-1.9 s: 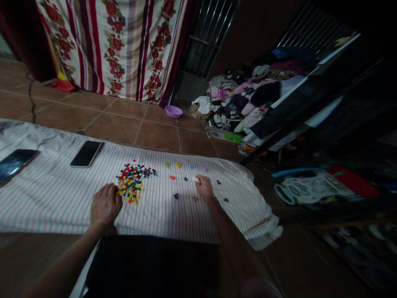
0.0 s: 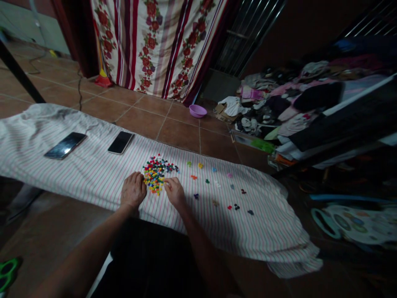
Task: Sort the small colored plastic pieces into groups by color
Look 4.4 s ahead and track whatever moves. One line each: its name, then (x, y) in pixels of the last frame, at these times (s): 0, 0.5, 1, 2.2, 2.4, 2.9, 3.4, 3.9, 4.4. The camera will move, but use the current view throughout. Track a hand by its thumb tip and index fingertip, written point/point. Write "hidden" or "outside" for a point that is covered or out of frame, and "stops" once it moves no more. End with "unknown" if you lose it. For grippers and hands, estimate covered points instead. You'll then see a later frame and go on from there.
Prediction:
green plastic piece: hidden (163, 182) (167, 181) (207, 181) stops
right hand: (167, 185)/(163, 181) (165, 185)/(162, 181) (169, 185)/(167, 181) (206, 184)/(206, 178) (205, 183)/(204, 178) (206, 182)/(205, 176) (174, 189)/(169, 184) (163, 191)/(160, 188) (166, 191)/(163, 189)

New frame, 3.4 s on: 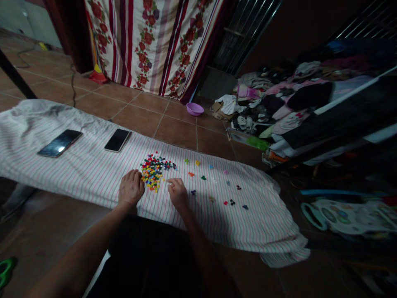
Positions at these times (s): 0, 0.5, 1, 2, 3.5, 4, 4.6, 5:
yellow plastic piece: hidden (159, 185) (162, 183) (199, 165) stops
dark brown plastic piece: hidden hidden hidden hidden (174, 166) (168, 169) (165, 172) (165, 174)
right hand: (171, 186)/(167, 181) (161, 188)/(158, 186) (164, 188)/(161, 186) (200, 168)/(198, 166) (181, 167)/(177, 163) (168, 173)/(165, 170) (167, 175)/(163, 173) (166, 177)/(165, 175)

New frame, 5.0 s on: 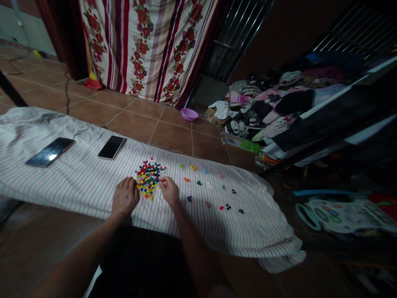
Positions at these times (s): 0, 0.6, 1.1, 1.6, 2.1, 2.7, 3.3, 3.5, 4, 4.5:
dark brown plastic piece: (160, 180) (164, 180) (200, 183) (236, 193) stops
right hand: (162, 183)/(160, 182) (165, 182)/(163, 180) (202, 186)/(200, 182) (239, 196)/(236, 193) (237, 196)/(234, 192) (226, 187)/(224, 181) (165, 187)/(161, 182) (164, 188)/(160, 183) (164, 188)/(161, 184) (167, 186)/(164, 183)

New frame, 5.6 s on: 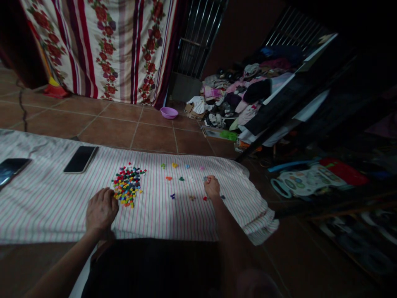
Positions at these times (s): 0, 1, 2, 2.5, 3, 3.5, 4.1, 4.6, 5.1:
dark gray plastic piece: hidden hidden hidden (138, 182) (140, 182) (142, 181) (145, 182) (154, 189) (186, 201)
right hand: (208, 183)/(206, 178) (203, 182)/(199, 177) (157, 184)/(152, 181) (143, 184)/(136, 183) (142, 183)/(139, 182) (144, 183)/(142, 181) (148, 183)/(146, 181) (157, 191)/(154, 188) (189, 202)/(184, 200)

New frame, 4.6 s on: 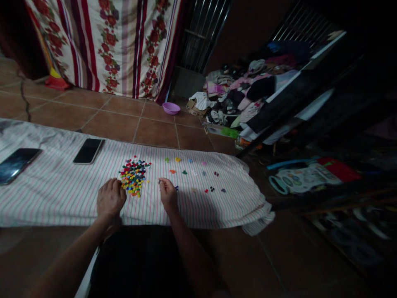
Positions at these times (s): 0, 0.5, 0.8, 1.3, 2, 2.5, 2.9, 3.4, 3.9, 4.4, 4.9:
dark gray plastic piece: (159, 180) (190, 192) (207, 193) (218, 190) (226, 193) (224, 189) stops
right hand: (163, 183)/(159, 180) (193, 193)/(188, 191) (210, 195)/(205, 193) (220, 191)/(217, 188) (228, 196)/(226, 192) (224, 193)/(223, 189) (226, 194)/(225, 189) (228, 195)/(229, 193) (205, 188)/(204, 184) (154, 183)/(148, 181) (144, 181)/(139, 179)

